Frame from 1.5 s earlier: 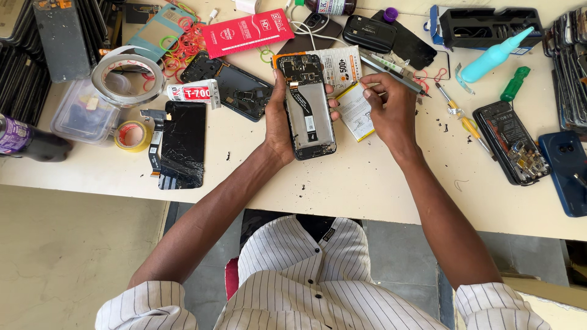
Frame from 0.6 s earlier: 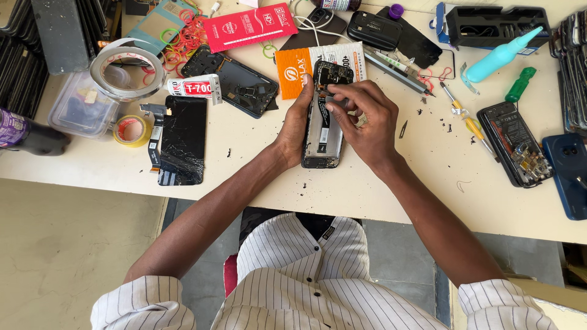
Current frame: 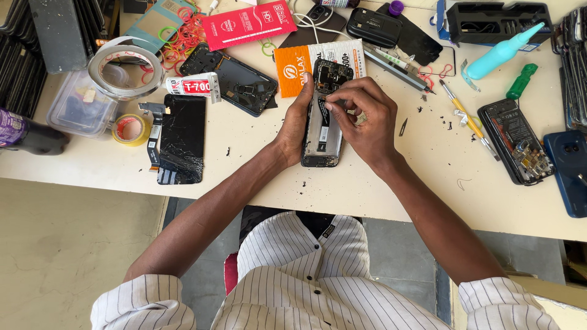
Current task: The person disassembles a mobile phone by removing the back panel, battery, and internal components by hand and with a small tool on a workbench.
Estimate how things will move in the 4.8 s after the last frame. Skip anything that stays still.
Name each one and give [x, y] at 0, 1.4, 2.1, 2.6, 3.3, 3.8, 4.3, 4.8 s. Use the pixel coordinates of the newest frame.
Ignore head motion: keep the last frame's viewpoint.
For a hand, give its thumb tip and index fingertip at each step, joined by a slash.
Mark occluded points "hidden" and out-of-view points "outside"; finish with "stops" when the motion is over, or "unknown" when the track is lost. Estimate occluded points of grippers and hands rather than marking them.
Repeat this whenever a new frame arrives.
black phone chassis with silver battery bay: [326, 114] [304, 98] [305, 98] [306, 97] [307, 97] [311, 99] [316, 94] [322, 89]
green-backed display panel with flex cable: hidden hidden hidden hidden [296, 121] [296, 116] [298, 113] [296, 101]
left hand: [306, 77]/[340, 93] [266, 70]/[321, 74] [269, 70]/[325, 72] [270, 68]/[328, 74] [268, 68]/[325, 71] [275, 69]/[329, 73] [273, 70]/[320, 69] [274, 69]/[314, 67]
right hand: [327, 105]/[330, 98] [340, 93]/[338, 88] [329, 110]/[331, 91] [331, 109]/[330, 91] [331, 107]/[331, 92] [332, 108]/[331, 96] [339, 102]/[336, 91] [350, 94]/[344, 84]

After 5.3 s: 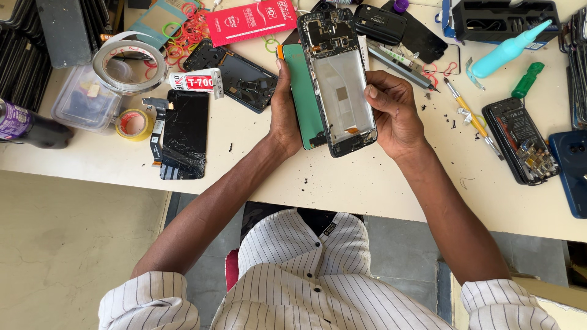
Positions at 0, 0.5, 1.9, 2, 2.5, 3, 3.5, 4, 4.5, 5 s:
black phone chassis with silver battery bay: [337, 82] [333, 87] [367, 57] [368, 55] [385, 50] [379, 51] [379, 53] [374, 55] stops
green-backed display panel with flex cable: [305, 96] [303, 97] [318, 103] [317, 103] [293, 88] [312, 87] [330, 85] [331, 80] [333, 82] [338, 79]
left hand: [280, 65]/[318, 65] [281, 67]/[317, 64] [300, 65]/[336, 73] [302, 65]/[339, 73] [282, 64]/[307, 61] [310, 65]/[306, 58] [322, 82]/[338, 60] [324, 71]/[333, 53] [333, 44]/[325, 44] [326, 115]/[330, 40]
right hand: [370, 90]/[360, 81] [367, 98]/[360, 87] [388, 80]/[384, 62] [392, 78]/[385, 59] [404, 62]/[396, 50] [401, 66]/[398, 57] [402, 68]/[397, 59] [399, 67]/[393, 60] stops

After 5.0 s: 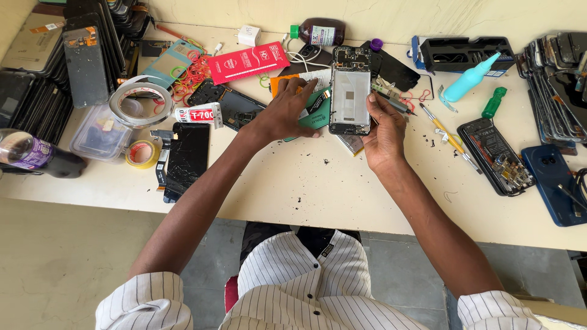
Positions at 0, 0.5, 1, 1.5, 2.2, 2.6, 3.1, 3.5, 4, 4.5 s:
black phone chassis with silver battery bay: [350, 90] [349, 90] [343, 89] [333, 94] [322, 104] [316, 114] [313, 103] [315, 106] [311, 105] [307, 103]
green-backed display panel with flex cable: [313, 109] [311, 98] [322, 91] stops
left hand: [315, 141]/[314, 78] [311, 126]/[307, 80] [306, 113]/[309, 77] [293, 100]/[300, 80] [293, 101]/[308, 92] [288, 98]/[302, 86] [291, 105]/[287, 84] [293, 106]/[288, 84] [289, 106]/[281, 85] [288, 105]/[286, 86]
right hand: [373, 98]/[369, 93] [373, 97]/[368, 92] [366, 97]/[359, 90] [355, 101]/[349, 92] [345, 106]/[339, 99] [329, 121]/[331, 109] [312, 144]/[315, 131] [312, 156]/[321, 145] [320, 142]/[319, 135] [325, 131]/[331, 113]

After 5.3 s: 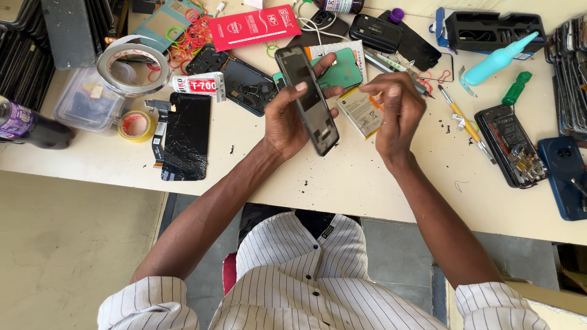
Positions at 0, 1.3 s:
black phone chassis with silver battery bay: [307, 101] [324, 139]
left hand: [304, 87]/[320, 55] [324, 79]/[352, 93]
right hand: [389, 85]/[364, 88] [362, 94]/[359, 88]

